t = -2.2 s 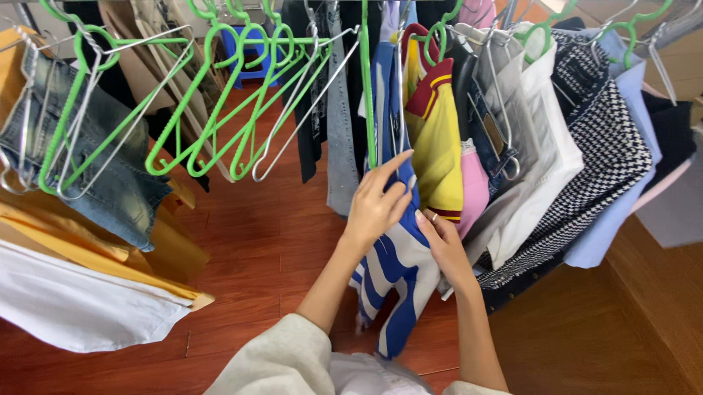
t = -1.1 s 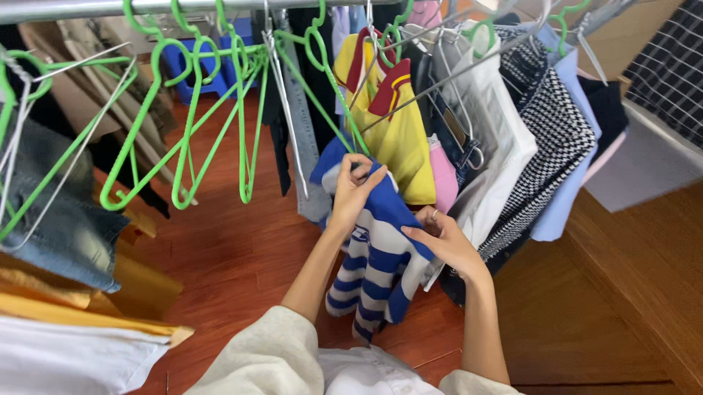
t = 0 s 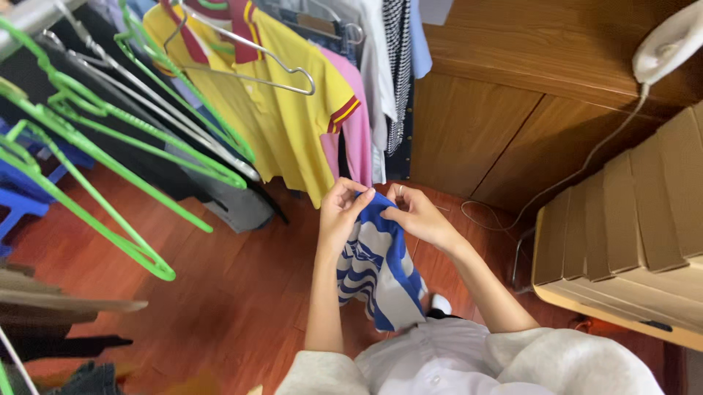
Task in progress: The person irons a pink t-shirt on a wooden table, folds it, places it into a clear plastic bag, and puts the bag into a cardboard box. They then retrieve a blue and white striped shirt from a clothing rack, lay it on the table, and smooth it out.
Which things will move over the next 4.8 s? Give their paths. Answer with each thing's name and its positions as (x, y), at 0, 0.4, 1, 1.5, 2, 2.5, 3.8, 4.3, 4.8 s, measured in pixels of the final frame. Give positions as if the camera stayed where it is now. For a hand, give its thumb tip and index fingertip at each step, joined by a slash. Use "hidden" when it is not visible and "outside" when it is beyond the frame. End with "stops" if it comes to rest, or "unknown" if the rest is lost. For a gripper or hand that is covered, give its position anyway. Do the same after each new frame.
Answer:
blue and white striped t-shirt: (377, 263) (444, 229) (643, 179) (644, 185) (590, 165) (559, 112) (526, 89) (542, 74) (526, 75)
left hand: (374, 190)/(366, 191) (465, 168)/(457, 166) (625, 141)/(626, 127) (645, 151)/(640, 141) (551, 126)/(563, 112) (475, 64)/(485, 51) (495, 24)/(496, 29) (491, 21)/(495, 22) (474, 34)/(477, 28)
right hand: (381, 214)/(389, 211) (462, 202)/(469, 202) (627, 139)/(634, 131) (663, 152)/(683, 149) (642, 129)/(653, 136) (665, 104)/(677, 107) (646, 85)/(648, 93) (657, 51)/(656, 55) (642, 47)/(640, 50)

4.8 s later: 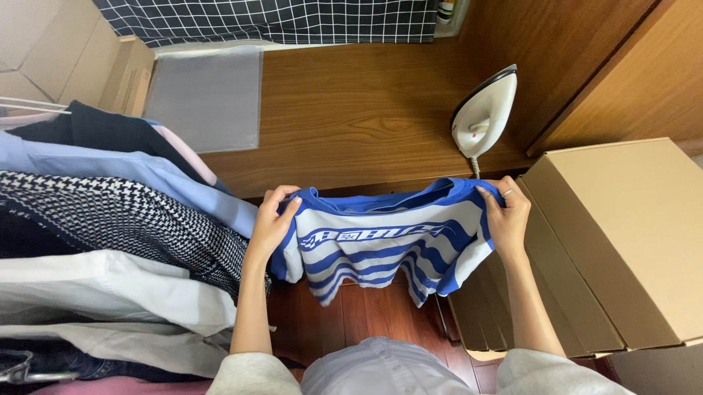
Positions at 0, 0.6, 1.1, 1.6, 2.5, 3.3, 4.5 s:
blue and white striped t-shirt: (379, 238) (374, 249) (372, 266) (373, 255) (352, 261) (356, 263) (348, 228)
left hand: (298, 201)/(300, 190) (293, 216)/(289, 206) (269, 223)/(278, 213) (279, 216)/(258, 222) (234, 218)/(231, 224) (252, 214)/(243, 230) (253, 175)/(258, 171)
right hand: (478, 184)/(477, 186) (470, 193)/(469, 195) (474, 222)/(465, 217) (488, 211)/(495, 215) (472, 246)/(471, 238) (499, 225)/(494, 216) (472, 184)/(469, 171)

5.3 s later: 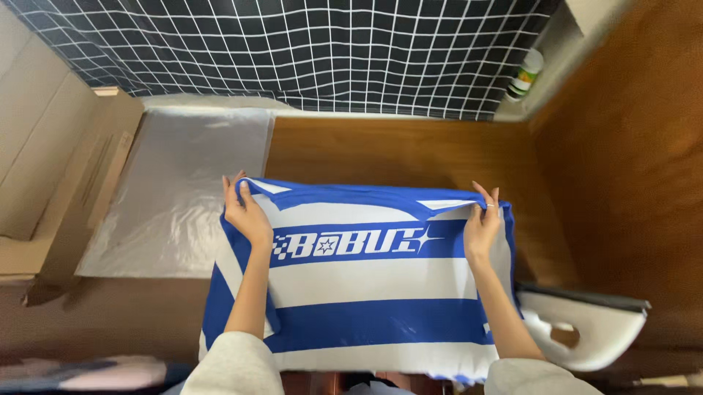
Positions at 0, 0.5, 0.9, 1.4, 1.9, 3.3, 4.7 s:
blue and white striped t-shirt: (362, 280) (365, 230) (365, 221) (368, 224) (365, 215) (376, 207) (358, 209)
left hand: (241, 181)/(243, 173) (283, 131)/(272, 123) (301, 154)/(297, 149) (315, 151)/(311, 143) (324, 139)/(316, 129) (368, 157)/(364, 142) (355, 159)/(350, 144)
right hand: (477, 206)/(475, 184) (452, 149)/(456, 139) (434, 160)/(442, 152) (407, 160)/(415, 152) (393, 146)/(396, 131) (487, 150)/(500, 144) (476, 160)/(501, 157)

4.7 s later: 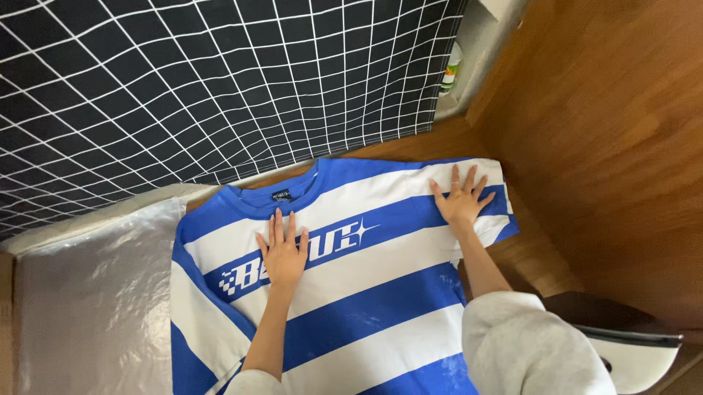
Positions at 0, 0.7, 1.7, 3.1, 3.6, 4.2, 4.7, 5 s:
blue and white striped t-shirt: (330, 285) (329, 279) (333, 277) (339, 283) (339, 279) (339, 273) (333, 271) (329, 286)
left hand: (306, 232)/(293, 214) (331, 214)/(330, 193) (327, 206)/(326, 189) (330, 207)/(328, 190) (329, 206)/(327, 189) (328, 205)/(327, 187) (325, 203)/(325, 185) (314, 228)/(303, 208)
right hand: (434, 183)/(456, 169) (359, 209)/(358, 184) (435, 201)/(442, 181) (516, 237)/(525, 245) (412, 217)/(419, 197) (457, 197)/(476, 183) (468, 183)/(484, 171) (431, 200)/(440, 186)

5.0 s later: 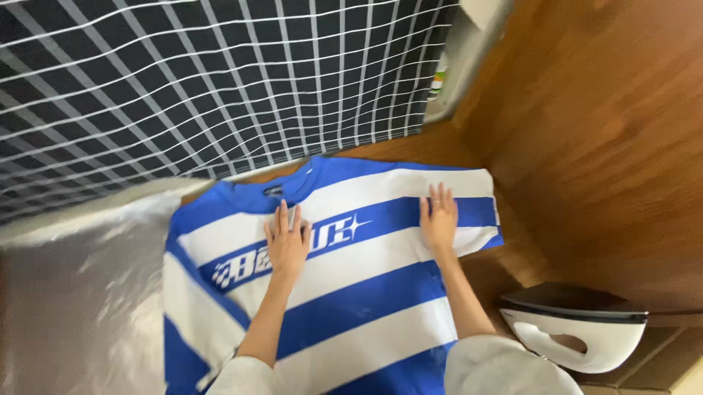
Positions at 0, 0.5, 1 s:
blue and white striped t-shirt: (324, 283) (319, 316) (327, 318)
left hand: (310, 226)/(299, 207) (274, 312)/(251, 297) (200, 331)/(203, 331)
right hand: (423, 200)/(430, 187) (310, 279)/(305, 256) (309, 281)/(305, 259)

